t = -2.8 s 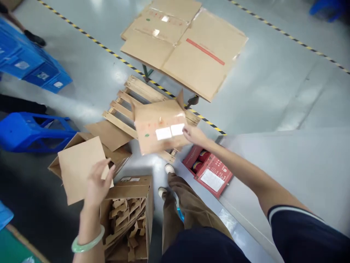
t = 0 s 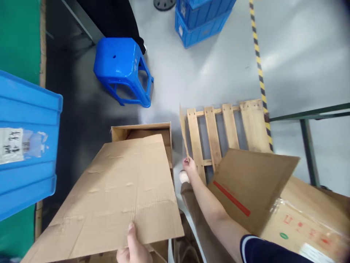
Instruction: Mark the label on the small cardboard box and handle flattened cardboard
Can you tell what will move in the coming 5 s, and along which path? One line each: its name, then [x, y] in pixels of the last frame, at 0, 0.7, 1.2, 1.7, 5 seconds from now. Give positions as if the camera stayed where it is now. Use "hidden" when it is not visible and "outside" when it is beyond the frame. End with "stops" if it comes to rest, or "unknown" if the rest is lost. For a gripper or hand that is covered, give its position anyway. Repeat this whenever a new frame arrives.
flat brown cardboard sheet: [115, 199] [102, 211] [93, 219] [92, 203] hidden

